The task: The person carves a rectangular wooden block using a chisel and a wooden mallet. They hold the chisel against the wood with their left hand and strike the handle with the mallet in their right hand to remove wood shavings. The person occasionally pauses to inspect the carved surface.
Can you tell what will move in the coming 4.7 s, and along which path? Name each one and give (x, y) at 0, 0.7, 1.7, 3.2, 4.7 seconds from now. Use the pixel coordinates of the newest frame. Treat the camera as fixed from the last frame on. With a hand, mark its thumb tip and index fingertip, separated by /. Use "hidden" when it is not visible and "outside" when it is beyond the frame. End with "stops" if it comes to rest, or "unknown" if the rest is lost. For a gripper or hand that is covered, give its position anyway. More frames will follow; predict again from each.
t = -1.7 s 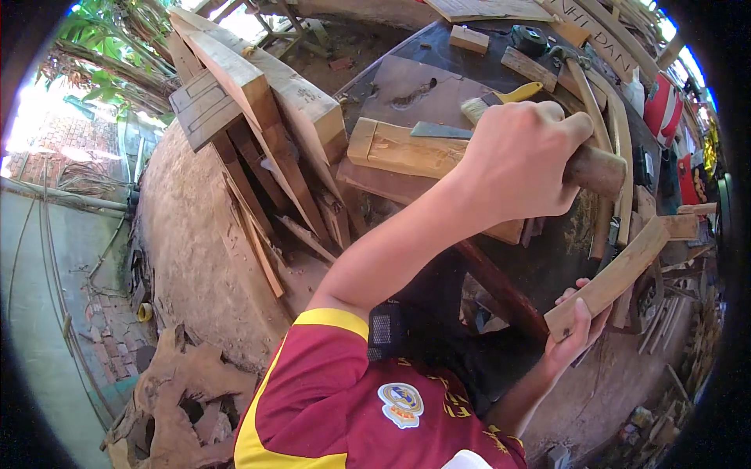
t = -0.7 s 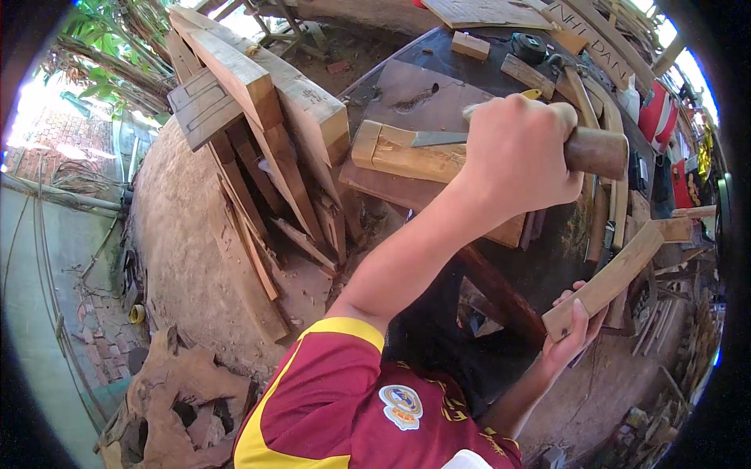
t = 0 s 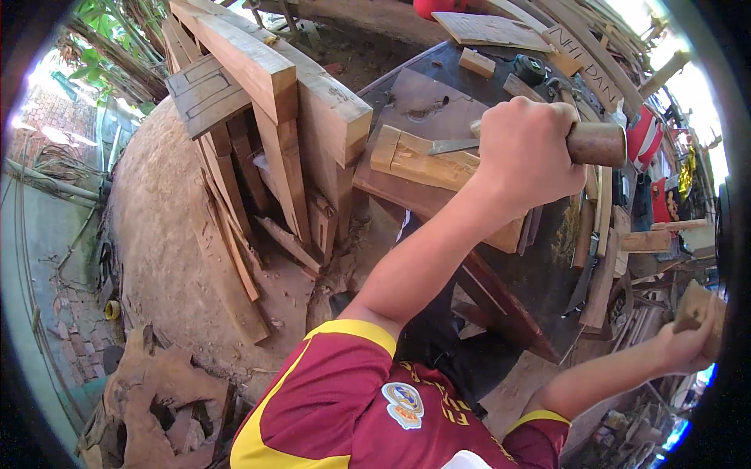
wooden-handled chisel: (583, 143) (579, 149) (586, 166) (557, 164) (544, 167)
wooden mallet block: (699, 314) (632, 183) (675, 296) (651, 225) (579, 278)
left hand: (571, 155)/(560, 139) (563, 164)/(553, 147) (562, 174)/(550, 154) (544, 173)/(532, 156) (537, 172)/(529, 155)
right hand: (695, 296)/(714, 304) (615, 264)/(661, 247) (617, 275)/(658, 265) (609, 265)/(643, 254) (525, 319)/(568, 304)

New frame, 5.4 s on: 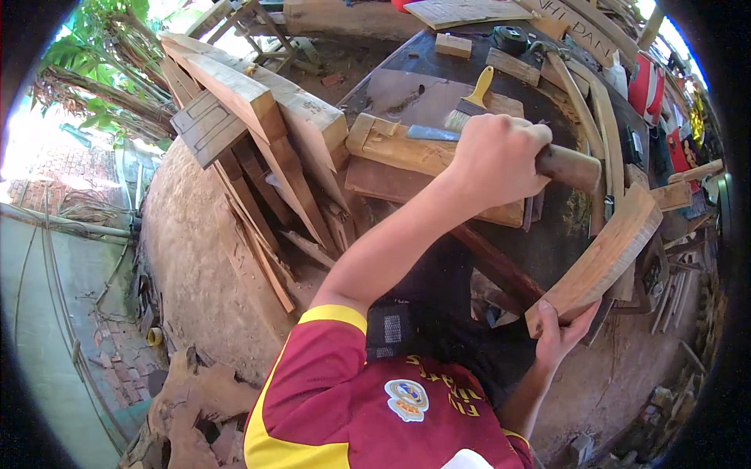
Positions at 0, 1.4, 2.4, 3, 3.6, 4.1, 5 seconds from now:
wooden-handled chisel: (557, 163) (542, 145) (520, 117) (521, 107) (530, 114) (548, 178) (503, 177)
wooden mallet block: (602, 257) (667, 295) (607, 145) (647, 159) (651, 196) (613, 216) (613, 233)
carved rectangular wooden block: (425, 151) (425, 151) (425, 151) (425, 151) (425, 151) (425, 151) (445, 143)
left hand: (536, 172)/(537, 146) (520, 156)/(511, 137) (509, 120)/(498, 107) (510, 121)/(497, 106) (515, 128)/(500, 107) (522, 185)/(524, 159) (482, 188)/(500, 143)
right hand: (548, 303)/(594, 283) (609, 266)/(655, 268) (590, 220)/(623, 189) (605, 225)/(643, 195) (596, 225)/(632, 206) (564, 255)/(606, 238) (570, 272)/(597, 246)

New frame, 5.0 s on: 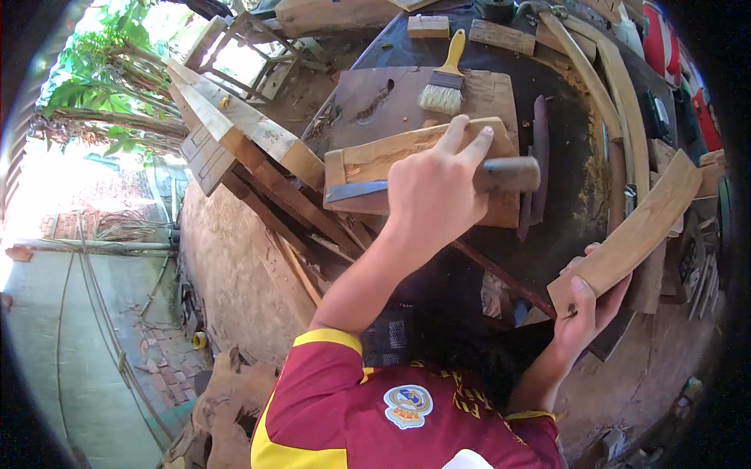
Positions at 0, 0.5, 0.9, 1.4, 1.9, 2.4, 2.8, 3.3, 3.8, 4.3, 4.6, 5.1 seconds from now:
wooden-handled chisel: (494, 175) (469, 225) (464, 228) (471, 230) (544, 237) (564, 159) (519, 96) (479, 47) (486, 36) (518, 45) (530, 65) (549, 93)
wooden mallet block: (636, 233) (630, 244) (630, 244) (630, 237) (631, 230) (629, 230) (632, 230) (668, 211) hidden hidden hidden hidden
carved rectangular wooden block: (413, 149) (411, 169) (409, 168) (405, 168) (388, 166) stops
left hand: (471, 190)/(486, 135) (446, 229)/(476, 175) (442, 232)/(477, 179) (446, 232)/(488, 179) (513, 226)/(548, 189) (536, 175)/(543, 130) (512, 114)/(487, 101) (485, 76)/(468, 68) (476, 69)/(460, 66) (500, 80)/(485, 70) (510, 102)/(495, 83) (527, 121)/(509, 103)
right hand: (581, 284)/(617, 248) (577, 292)/(621, 246) (580, 290)/(621, 243) (578, 285)/(614, 244) (583, 279)/(618, 240) (582, 280)/(618, 236) (589, 278)/(620, 234) (628, 276)/(666, 236) unknown

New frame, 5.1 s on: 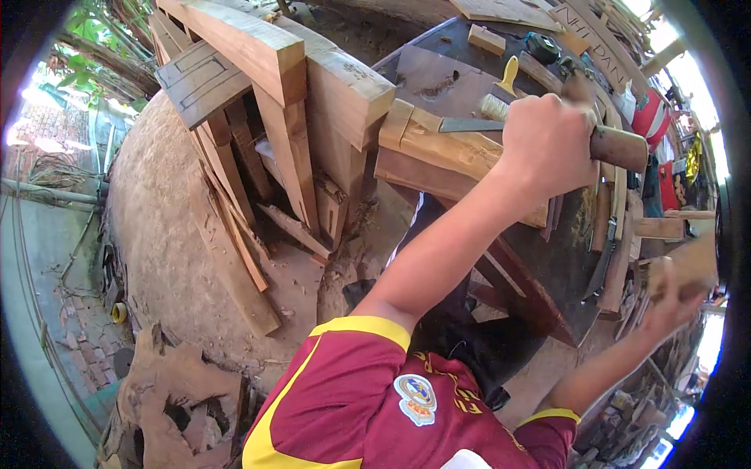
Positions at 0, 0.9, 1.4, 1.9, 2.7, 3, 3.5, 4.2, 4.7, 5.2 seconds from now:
wooden-handled chisel: (607, 144) (598, 112) (599, 119) (607, 137) (588, 149) (589, 152) (579, 153) (584, 149) (575, 145) (563, 142)
wooden mallet block: (686, 267) (691, 298) (698, 307) (704, 300) (676, 252) (625, 199) (623, 199) (673, 287) (624, 181) (585, 188)
left hand: (584, 154)/(576, 137) (582, 120)/(570, 107) (583, 130)/(571, 116) (582, 147)/(574, 131) (572, 157)/(560, 140) (566, 159)/(556, 142) (564, 158)/(555, 140) (564, 154)/(561, 135) (558, 154)/(555, 132) (554, 146)/(554, 126)
right hand: (675, 266)/(699, 263) (688, 293)/(703, 290) (700, 297)/(713, 297) (679, 264)/(696, 270) (635, 270)/(674, 274) (602, 262)/(641, 251) (596, 258)/(641, 245) (641, 259)/(670, 268) (601, 255)/(637, 248) (575, 252)/(617, 227)

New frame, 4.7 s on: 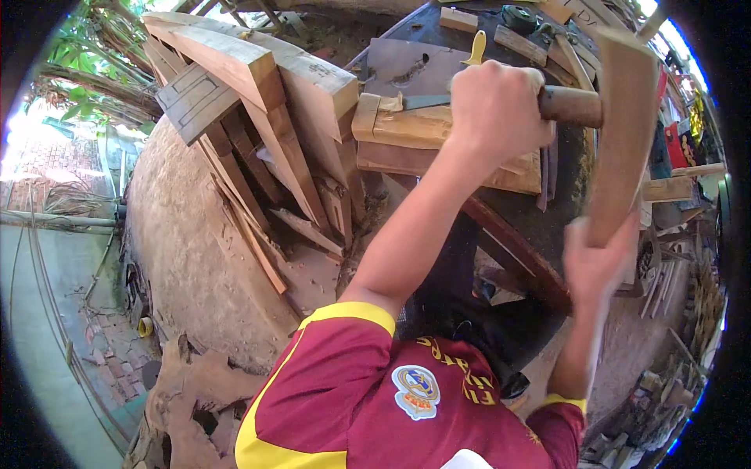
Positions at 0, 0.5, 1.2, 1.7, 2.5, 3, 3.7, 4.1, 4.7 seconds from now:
wooden-handled chisel: (557, 103) (543, 102) (554, 113) (551, 116) (541, 127) (537, 86) (549, 101) (553, 96) (548, 107)
wooden mallet block: (623, 138) (581, 150) (668, 223) (662, 206) (661, 213) (651, 221) (653, 223) (672, 209) (647, 150)
left hand: (541, 116)/(534, 94) (534, 108)/(531, 87) (534, 123)/(525, 103) (530, 124)/(520, 107) (521, 130)/(512, 117) (529, 100)/(516, 82) (535, 109)/(528, 87) (536, 104)/(530, 86) (529, 115)/(518, 101)
right hand: (609, 223)/(648, 211) (580, 221)/(622, 189) (629, 223)/(661, 222) (599, 235)/(638, 219) (612, 245)/(655, 241) (596, 255)/(639, 252) (600, 259)/(644, 252) (624, 219)/(656, 211) (608, 225)/(654, 210)

